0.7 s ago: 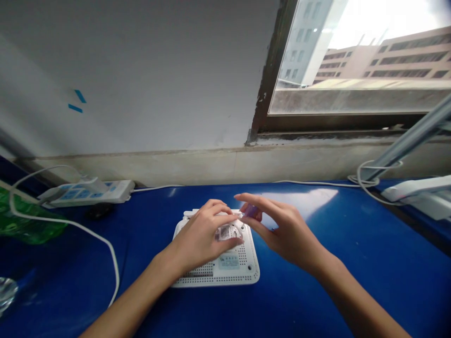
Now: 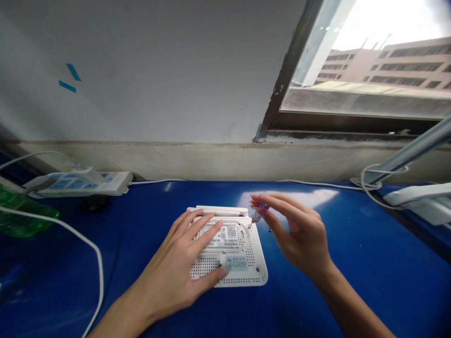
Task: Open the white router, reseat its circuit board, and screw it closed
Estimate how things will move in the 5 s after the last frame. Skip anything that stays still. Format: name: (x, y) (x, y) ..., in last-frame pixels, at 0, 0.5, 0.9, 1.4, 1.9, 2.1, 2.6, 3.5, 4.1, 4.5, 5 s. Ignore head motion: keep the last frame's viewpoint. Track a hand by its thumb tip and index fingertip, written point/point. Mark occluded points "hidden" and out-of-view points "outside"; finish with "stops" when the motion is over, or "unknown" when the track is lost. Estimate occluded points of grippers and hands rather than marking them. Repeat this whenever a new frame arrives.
screwdriver with translucent purple handle: (258, 213) (260, 213) (262, 211) (260, 214) (258, 210) (257, 215) (263, 214) (261, 213) (273, 220) (277, 223) (266, 223)
right hand: (261, 212)/(252, 196) (261, 210)/(255, 196) (262, 209)/(254, 193) (254, 213)/(250, 200) (259, 211)/(250, 193) (263, 212)/(254, 194) (265, 210)/(260, 195) (256, 212)/(252, 199) (267, 227)/(270, 206) (270, 229)/(270, 212) (257, 229)/(258, 209)

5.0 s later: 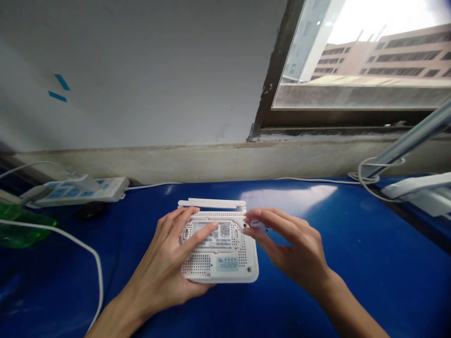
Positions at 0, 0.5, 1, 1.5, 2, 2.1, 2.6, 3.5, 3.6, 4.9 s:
white router: (214, 244) (221, 255) stops
screwdriver with translucent purple handle: (257, 223) (251, 214) (253, 214) (252, 219) (253, 220) (256, 219) (252, 220) stops
left hand: (205, 269)/(216, 225) (211, 292)/(219, 229) (216, 294)/(219, 229) (216, 296)/(220, 230) stops
right hand: (251, 229)/(248, 210) (254, 216)/(243, 197) (259, 213)/(245, 196) (258, 217)/(245, 200) (255, 218)/(246, 206) (254, 216)/(247, 204) (255, 217)/(244, 203) (260, 217)/(242, 198) (259, 216)/(244, 201) (256, 218)/(242, 200)

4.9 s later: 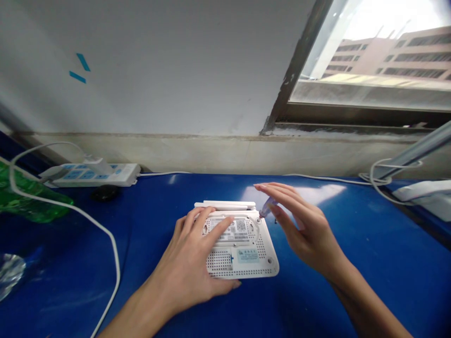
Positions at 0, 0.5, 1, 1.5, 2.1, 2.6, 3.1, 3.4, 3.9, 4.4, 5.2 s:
white router: (233, 241) (233, 241) (234, 240) (234, 241) (234, 242) (233, 241) (233, 241) (232, 241) (233, 229) (234, 225) (230, 221)
screwdriver with translucent purple handle: (267, 207) (267, 206) (268, 206) (268, 207) (268, 208) (274, 205) (265, 207) (265, 205) (315, 188) (299, 199) (301, 205)
small dark screw: hidden hidden hidden hidden hidden hidden (285, 221) (285, 221) (285, 221) (285, 221) (272, 231)
left hand: (229, 281)/(233, 219) (229, 281)/(232, 218) (228, 280)/(232, 218) (227, 281)/(233, 219) (227, 280)/(232, 218) (227, 280)/(232, 219) (226, 279)/(233, 218) (227, 279)/(232, 218) (233, 260)/(233, 216) (233, 253)/(235, 212) (231, 246)/(231, 207)
right hand: (272, 208)/(260, 190) (270, 209)/(261, 188) (270, 211)/(261, 189) (272, 210)/(263, 188) (271, 212)/(263, 190) (265, 213)/(256, 201) (267, 215)/(260, 195) (263, 210)/(258, 194) (296, 200)/(316, 167) (291, 206)/(294, 182) (286, 216)/(305, 184)

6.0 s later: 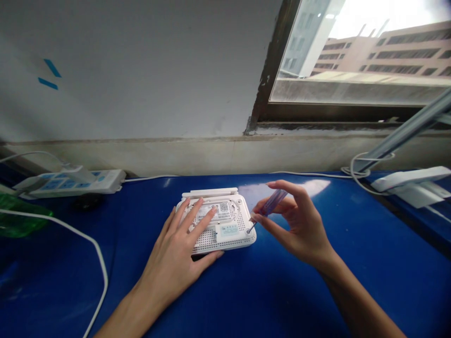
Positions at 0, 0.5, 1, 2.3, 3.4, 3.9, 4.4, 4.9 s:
screwdriver with translucent purple handle: (269, 206) (266, 208) (261, 220) (253, 216) (258, 221) (259, 218) (254, 214) (254, 214)
right hand: (257, 219)/(267, 186) (255, 222)/(259, 190) (259, 222)/(251, 201) (254, 215)/(243, 200) (259, 214)/(252, 207) (257, 216)/(250, 202) (262, 214)/(249, 197) (260, 217)/(245, 196)

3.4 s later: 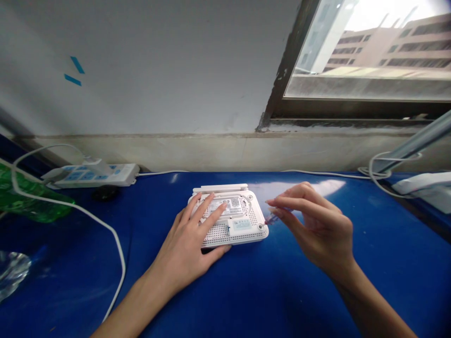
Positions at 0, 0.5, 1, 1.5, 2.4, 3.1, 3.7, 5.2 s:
screwdriver with translucent purple handle: (275, 217) (276, 214) (271, 210) (270, 210) (268, 214) (271, 218) (268, 215) (292, 199)
right hand: (275, 210)/(269, 202) (273, 212)/(266, 197) (278, 211)/(265, 192) (276, 213)/(261, 192) (276, 212)/(260, 195) (271, 217)/(262, 199) (271, 219)/(258, 198) (280, 201)/(287, 187)

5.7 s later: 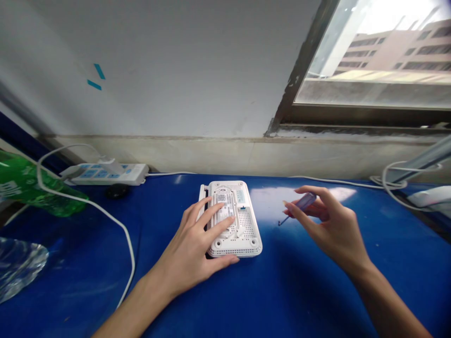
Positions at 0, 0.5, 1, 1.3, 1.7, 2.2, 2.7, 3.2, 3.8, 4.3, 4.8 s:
screwdriver with translucent purple handle: (300, 206) (312, 210) (291, 219) (283, 224) (265, 229) (267, 236) (266, 233) (263, 228) (269, 234) (267, 239) (266, 231)
small dark screw: (279, 223) (269, 233) (257, 242) (254, 241) hidden hidden hidden hidden hidden hidden hidden
right hand: (289, 209)/(295, 194) (297, 208)/(311, 192) (279, 219)/(288, 201) (267, 230)/(277, 207) (267, 235)/(258, 215) (263, 235)/(256, 224) (267, 231)/(258, 214) (270, 231)/(257, 209) (271, 233)/(264, 222) (267, 234)/(259, 220) (266, 235)/(260, 213)

